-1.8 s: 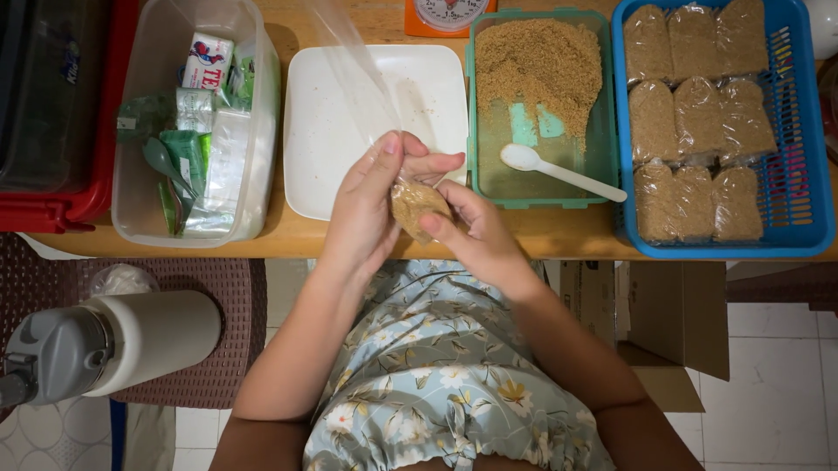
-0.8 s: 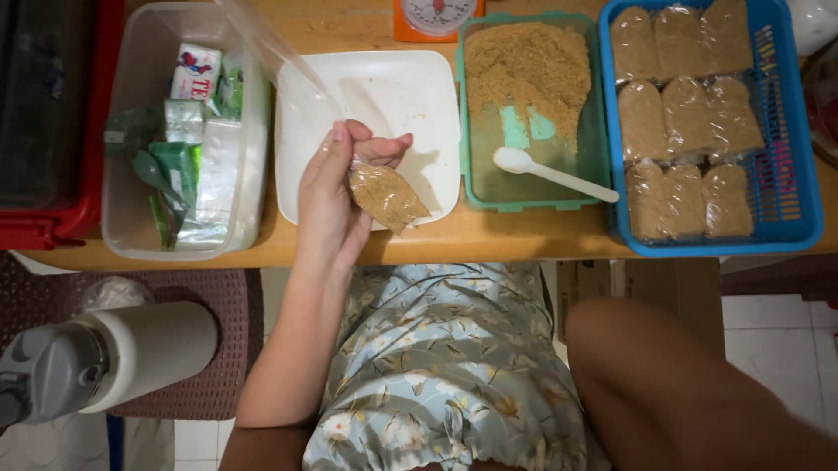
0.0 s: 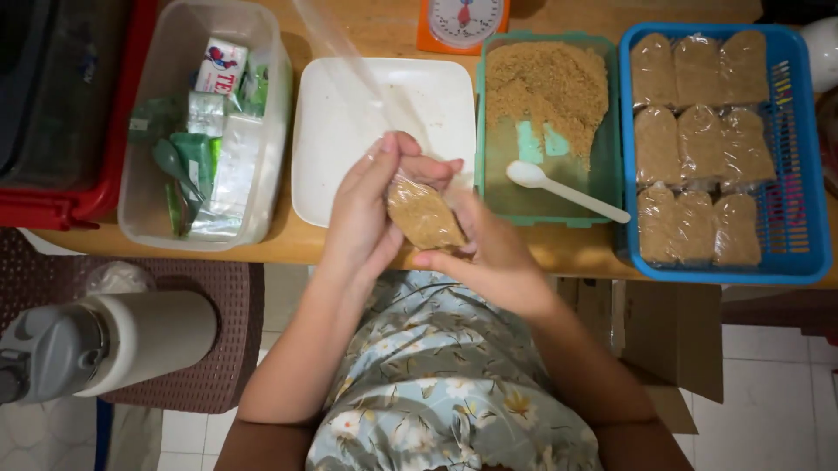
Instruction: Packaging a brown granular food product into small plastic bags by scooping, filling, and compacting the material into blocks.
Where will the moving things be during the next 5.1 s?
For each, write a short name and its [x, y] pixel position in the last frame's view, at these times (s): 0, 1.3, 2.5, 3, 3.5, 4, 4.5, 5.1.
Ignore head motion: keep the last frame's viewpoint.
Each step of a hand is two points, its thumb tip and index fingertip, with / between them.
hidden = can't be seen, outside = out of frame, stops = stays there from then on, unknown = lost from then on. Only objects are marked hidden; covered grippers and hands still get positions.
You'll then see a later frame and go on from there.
clear plastic bag filled with brown sugar: [423, 215] [442, 240] [410, 272] [436, 263] [415, 208] [438, 222] [435, 222] [431, 214]
left hand: [390, 140]/[415, 153] [421, 159]/[455, 183] [442, 201]/[446, 237] [461, 212]/[487, 221] [392, 157]/[415, 172] [430, 171]/[452, 187] [418, 168]/[437, 186] [403, 164]/[423, 179]
right hand: [414, 256]/[432, 203] [419, 224]/[423, 220] [543, 152]/[512, 130] [492, 169]/[457, 200] [427, 218]/[419, 175] [419, 214]/[417, 229] [435, 199]/[428, 239] [413, 233]/[415, 236]

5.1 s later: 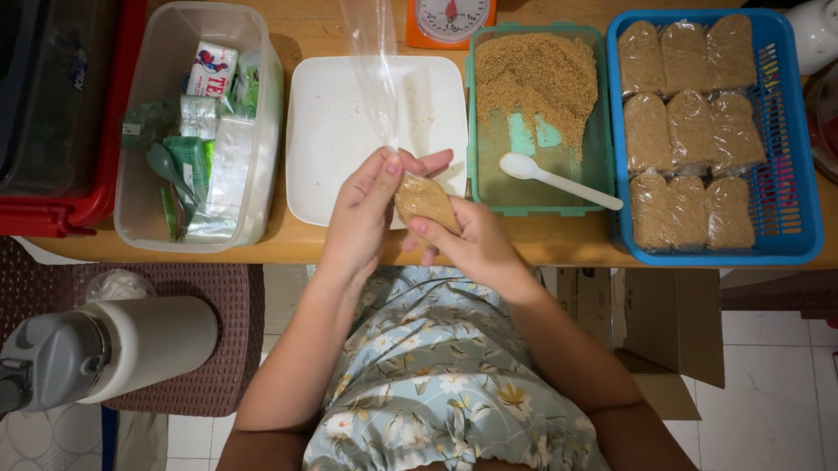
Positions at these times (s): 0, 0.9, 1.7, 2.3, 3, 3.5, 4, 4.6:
clear plastic bag filled with brown sugar: [426, 205] [450, 244] [543, 216] [426, 191] [426, 178] [423, 181] [435, 189] [427, 211]
left hand: [396, 156]/[417, 171] [425, 246]/[435, 246] [478, 174]/[503, 162] [407, 184]/[434, 174] [425, 182]/[427, 163] [425, 196]/[442, 165] [433, 189]/[429, 175] [435, 180]/[435, 153]
right hand: [408, 225]/[410, 229] [399, 258]/[416, 190] [473, 196]/[474, 185] [455, 156]/[439, 184] [430, 163]/[435, 142] [449, 166]/[466, 94] [450, 170]/[456, 93] [425, 175]/[421, 163]

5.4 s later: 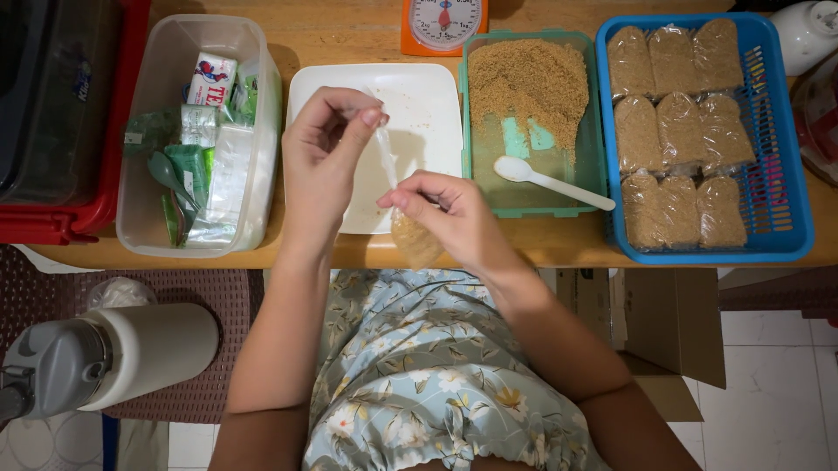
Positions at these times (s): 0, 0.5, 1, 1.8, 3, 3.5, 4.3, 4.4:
clear plastic bag filled with brown sugar: [414, 233] [410, 209] [418, 221] [410, 199] [405, 203] [401, 199] [425, 201] [435, 222]
left hand: [374, 108]/[375, 108] [425, 226]/[411, 176] [429, 225]/[421, 218] [417, 176]/[422, 186] [387, 160]/[401, 164] [382, 150]/[396, 145] [424, 182]/[426, 186] [437, 207]/[437, 205]
right hand: [391, 192]/[379, 201] [404, 175]/[414, 172] [419, 166]/[429, 177] [417, 195]/[408, 160] [406, 230]/[408, 238] [415, 220]/[409, 236] [435, 208]/[449, 161] [431, 212]/[435, 162]

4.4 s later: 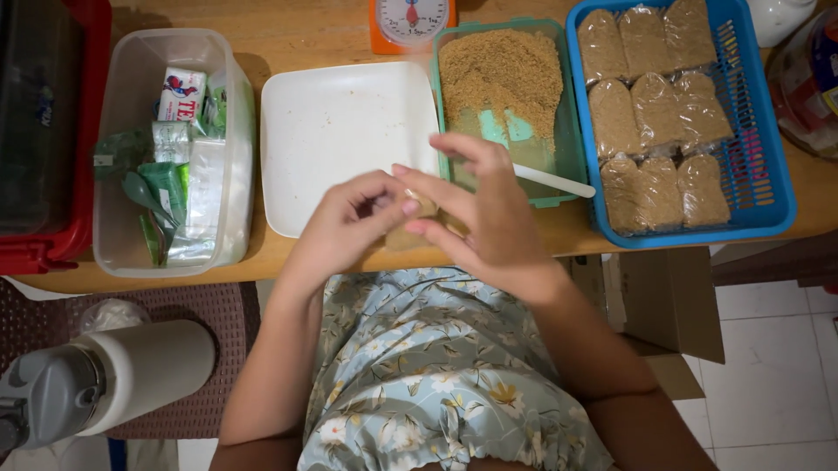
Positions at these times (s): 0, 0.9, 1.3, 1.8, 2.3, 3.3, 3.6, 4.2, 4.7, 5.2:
clear plastic bag filled with brown sugar: [409, 222] [713, 152] [662, 178] [653, 188] stops
empty clear plastic bag: hidden hidden hidden hidden [211, 179] [180, 168] [224, 179] [446, 154] [437, 153] [386, 240]
left hand: [415, 205]/[415, 203] [397, 172]/[400, 161] [385, 169]/[390, 162] [244, 157]/[238, 136] [211, 200]/[184, 197] [179, 178]/[172, 134] [281, 188]/[268, 175] [375, 208]/[377, 181] [329, 155]/[341, 149] [382, 198]/[378, 217]
right hand: [409, 211]/[407, 161] [716, 152]/[724, 145] [674, 173]/[688, 161] [668, 179]/[675, 134] [458, 198]/[458, 154] [290, 228]/[271, 174] [278, 183]/[292, 98] [519, 87]/[520, 89] [554, 111]/[554, 108] [376, 250]/[377, 206]

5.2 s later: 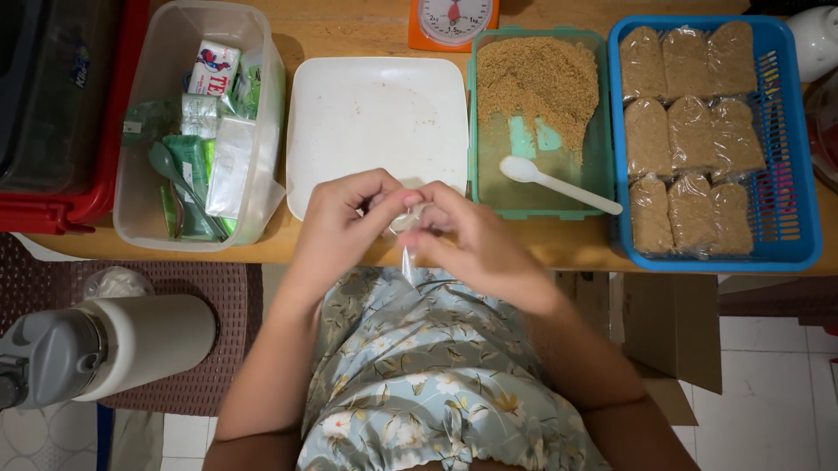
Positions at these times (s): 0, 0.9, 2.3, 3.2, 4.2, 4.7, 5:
empty clear plastic bag: [411, 238] [438, 237] [449, 235] [449, 235] [447, 232] [421, 218] [278, 86]
left hand: [412, 195]/[405, 214] [411, 189]/[409, 207] [425, 203]/[429, 208] [425, 207]/[431, 205] [401, 195]/[413, 191] [388, 198]/[397, 196] [226, 69]/[225, 85]
right hand: [402, 247]/[404, 203] [434, 198]/[428, 214] [447, 206]/[444, 215] [452, 208]/[451, 214] [451, 204]/[448, 221] [439, 218]/[434, 199] [481, 170]/[478, 136]

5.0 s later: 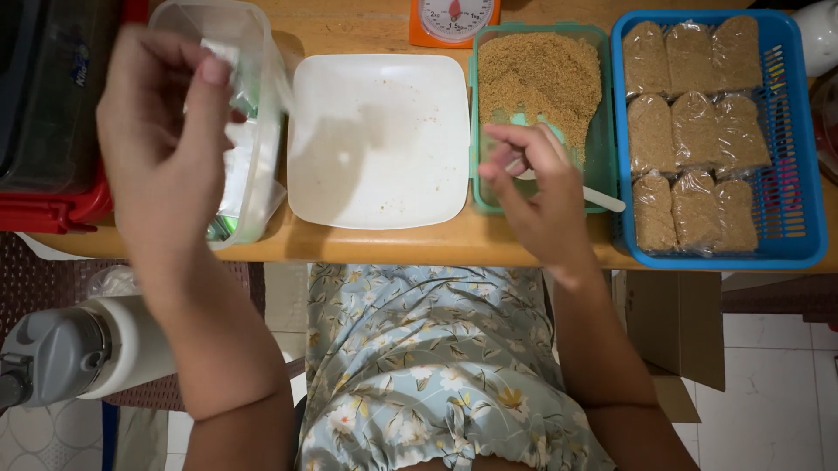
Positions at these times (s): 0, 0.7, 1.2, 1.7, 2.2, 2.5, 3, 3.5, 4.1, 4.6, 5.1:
empty clear plastic bag: [278, 85] [395, 133] [394, 128] [396, 128] [399, 122] [407, 121] [405, 119] [404, 118] [404, 117] [408, 120] [413, 118]
white plastic spoon: [585, 194] [585, 194] [585, 194] [585, 194] [585, 194] [579, 178] [613, 161] [582, 134] [570, 127] [614, 126] [614, 139]
left hand: [225, 69]/[224, 84] [412, 141]/[408, 142] [435, 145]/[424, 125] [437, 138]/[433, 140] [449, 123]/[450, 124] [460, 118]/[460, 118] [454, 113]/[455, 111] [458, 113]/[458, 112] [468, 112]/[470, 111] [490, 110]/[491, 109] [500, 111]/[500, 111]
right hand: [482, 168]/[479, 133] [440, 142]/[444, 145] [455, 143]/[458, 151] [459, 143]/[462, 152] [522, 162]/[534, 149] [561, 201]/[568, 187] [603, 180]/[611, 184] [573, 141]/[581, 155] [556, 143]/[564, 145] [591, 157]/[591, 149] [586, 162]/[583, 152]

